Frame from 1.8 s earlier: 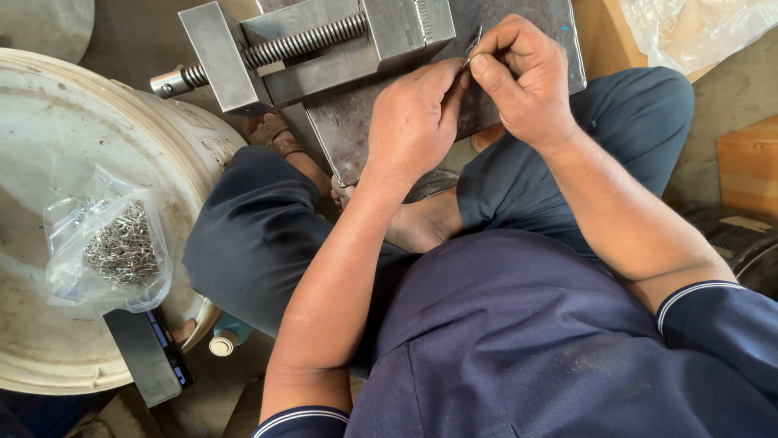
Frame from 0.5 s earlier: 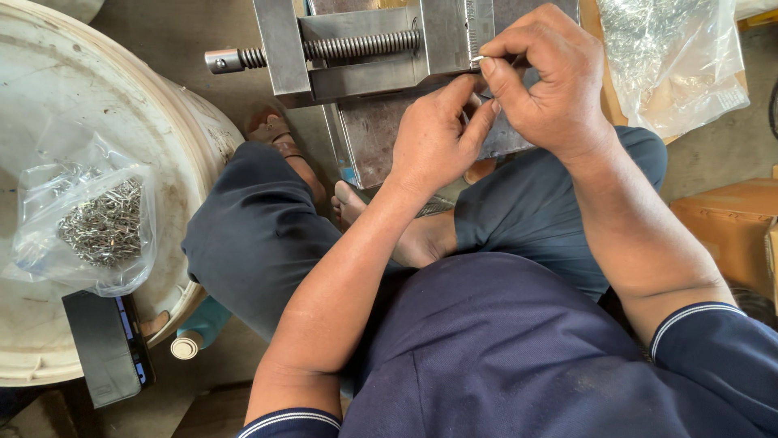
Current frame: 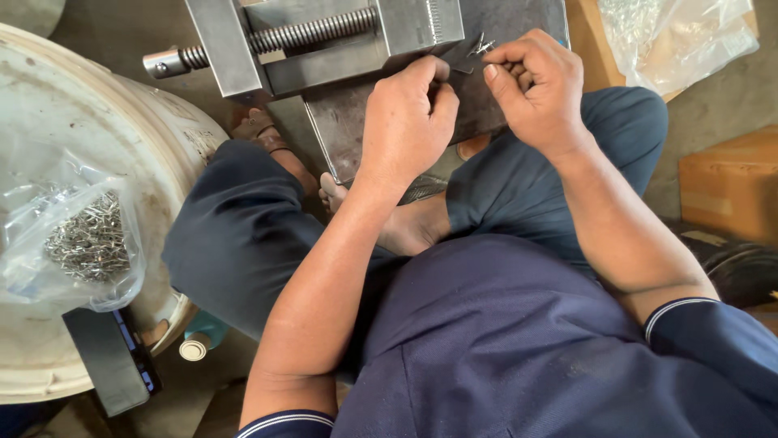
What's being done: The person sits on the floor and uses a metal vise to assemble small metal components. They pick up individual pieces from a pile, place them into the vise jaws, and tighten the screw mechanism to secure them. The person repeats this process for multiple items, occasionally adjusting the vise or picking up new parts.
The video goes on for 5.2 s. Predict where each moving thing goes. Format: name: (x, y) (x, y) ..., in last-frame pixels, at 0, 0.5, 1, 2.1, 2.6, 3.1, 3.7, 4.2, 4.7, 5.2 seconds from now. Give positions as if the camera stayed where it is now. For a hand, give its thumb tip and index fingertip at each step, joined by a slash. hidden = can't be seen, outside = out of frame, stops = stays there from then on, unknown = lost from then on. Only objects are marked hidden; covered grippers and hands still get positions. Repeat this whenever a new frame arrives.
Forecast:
small metal pin: (461, 72) (463, 83) hidden hidden (470, 94) (435, 39) (432, 40) hidden hidden hidden
left hand: (447, 87)/(446, 78) (455, 89)/(454, 64) (450, 102)/(462, 58) (460, 109)/(472, 67) (468, 107)/(464, 104) (457, 94)/(444, 68) (459, 93)/(448, 69) (461, 95)/(452, 74) (455, 110)/(446, 88) outside/(175, 18)
right hand: (490, 67)/(493, 60) (477, 89)/(480, 82) (486, 99)/(483, 78) (488, 93)/(492, 86) (481, 94)/(489, 91) (458, 29)/(466, 34) (454, 31)/(460, 34) (465, 32)/(468, 28) (503, 55)/(504, 45) (515, 54)/(512, 47)

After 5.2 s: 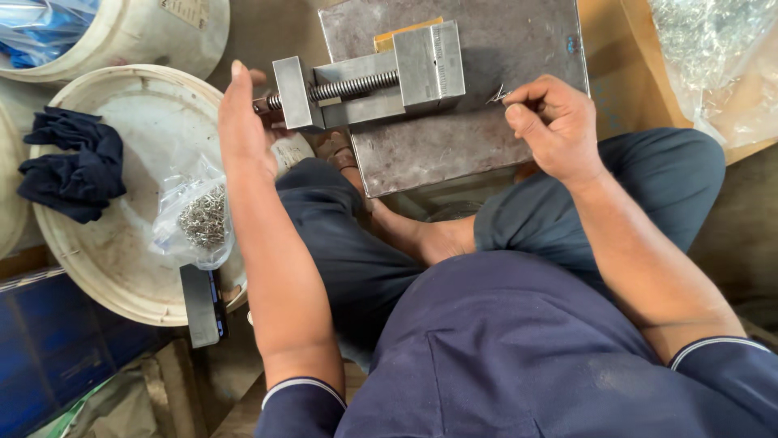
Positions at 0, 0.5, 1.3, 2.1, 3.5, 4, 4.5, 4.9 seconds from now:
brass bar: (404, 33) (404, 33) (404, 33) (404, 33) (516, 10) (453, 8) hidden hidden
left hand: (236, 67)/(265, 78) (260, 69)/(254, 62) (253, 58)/(255, 80) (253, 73)/(244, 103) (430, 109)/(356, 1) (419, 113)/(406, 39) (420, 113)/(408, 40) (426, 113)/(407, 38)
right hand: (511, 109)/(511, 103) (506, 126)/(507, 121) (321, 119)/(318, 19) (371, 110)/(364, 35) outside outside/(469, 7) outside/(454, 11) outside/(461, 26)

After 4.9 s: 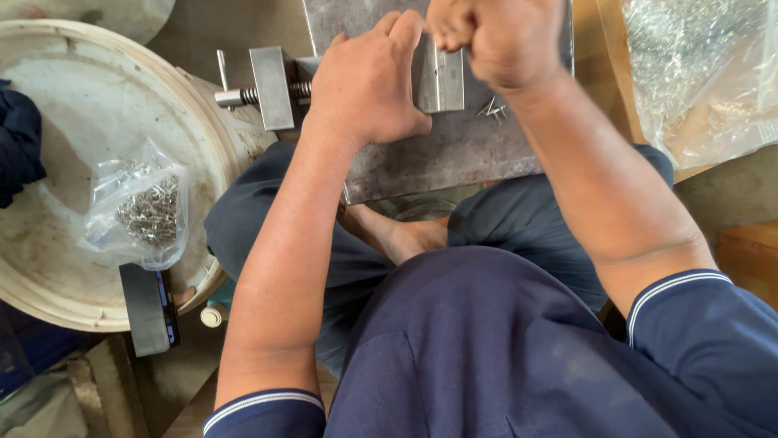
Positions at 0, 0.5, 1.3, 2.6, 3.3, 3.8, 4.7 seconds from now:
brass bar: hidden hidden hidden hidden (429, 46) outside (370, 25)
left hand: (422, 121)/(409, 38) (418, 115)/(410, 39) (416, 116)/(408, 31) (457, 130)/(413, 34) (447, 137)/(404, 43) (439, 126)/(395, 20) outside/(194, 3)
right hand: outside/(473, 35) outside/(497, 34) (474, 28)/(475, 86) outside/(429, 45) outside/(427, 28) (415, 2)/outside (346, 137)/(344, 23)

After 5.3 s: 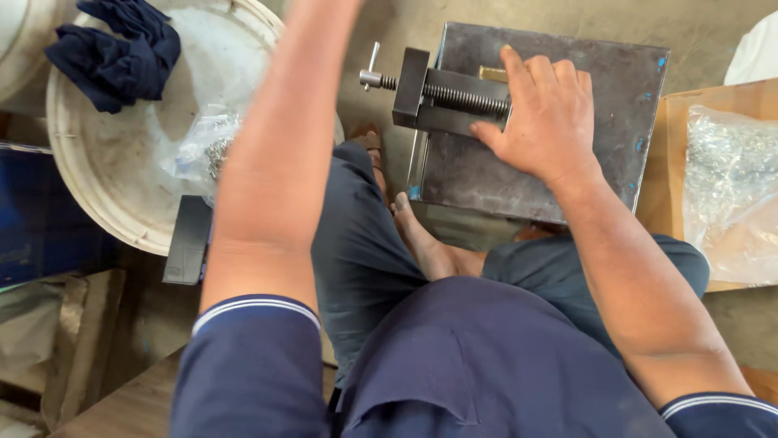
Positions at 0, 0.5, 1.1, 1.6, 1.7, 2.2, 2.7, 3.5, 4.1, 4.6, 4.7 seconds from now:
steel vise screw handle: (371, 79) (368, 81) (394, 53) (411, 53) (410, 54) (385, 60) (406, 53) stops
handful of bent metal pins: hidden hidden hidden hidden hidden hidden hidden (524, 151) (510, 169) (254, 150) (226, 167)
left hand: (384, 42)/(376, 38) (365, 40)/(378, 52) (373, 69)/(353, 33) (387, 42)/(394, 19) (387, 36)/(393, 20) (375, 18)/(375, 19) (343, 25)/(363, 43) (484, 112)/(536, 148) (489, 128)/(525, 151) (246, 131)/(257, 132) (197, 146)/(218, 147)
right hand: (475, 131)/(506, 50) (475, 127)/(506, 52) (501, 132)/(577, 51) (560, 169)/(587, 133) (557, 169)/(584, 135) (553, 170)/(578, 139) (549, 163)/(594, 122) (527, 169)/(549, 127) (599, 162)/(610, 141) (589, 166)/(585, 162) (592, 168)/(588, 166)

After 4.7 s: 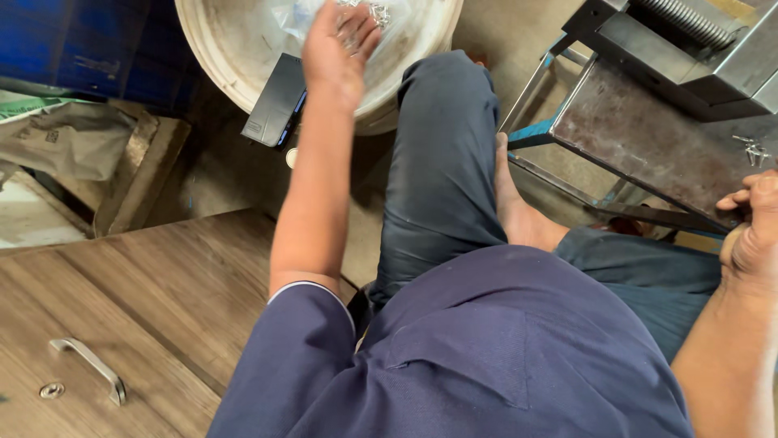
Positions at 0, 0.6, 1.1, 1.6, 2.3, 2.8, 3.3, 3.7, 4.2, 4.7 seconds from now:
small metal pin: hidden hidden hidden hidden outside (727, 174) (725, 176) (732, 176) (752, 196) (772, 217)
left hand: (329, 3)/(348, 12) outside (746, 264)/(693, 251) (746, 236)/(711, 225) (752, 218)/(709, 214) (629, 295)/(637, 275) (620, 284)/(621, 260) (625, 276)/(618, 261) (634, 289)/(624, 264) (744, 242)/(702, 229)
right hand: (760, 193)/(754, 189) outside (758, 139)/outside (769, 152)/outside outside outside (731, 188)/(744, 180) (737, 193)/(750, 185) (732, 189)/(740, 189) outside/(776, 217)

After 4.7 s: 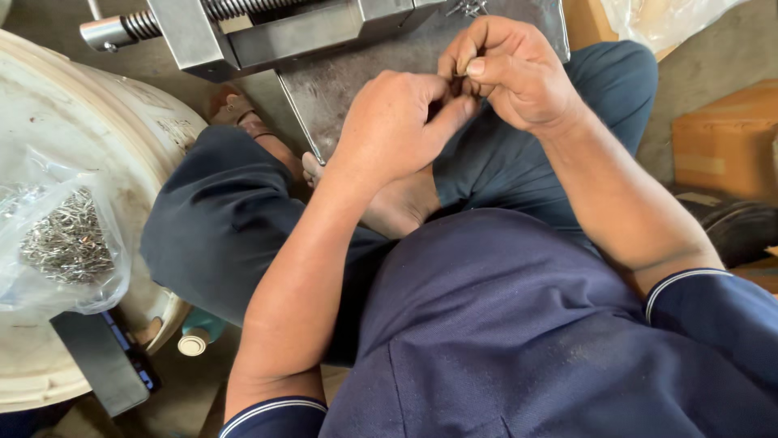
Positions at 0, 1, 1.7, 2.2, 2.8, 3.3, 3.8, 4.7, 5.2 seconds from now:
left hand: (469, 108)/(442, 121) (455, 76)/(411, 87) (455, 90)/(415, 91) (436, 34)/(434, 65) (426, 26)/(451, 57) (435, 35)/(453, 57) (442, 39)/(456, 51) (350, 15)/(421, 33) (333, 61)/(389, 54)
right hand: (474, 63)/(466, 66) (456, 69)/(449, 63) (567, 87)/(561, 87) (616, 192)/(623, 191) outside outside outside (392, 32)/(395, 18) (429, 49)/(406, 50)

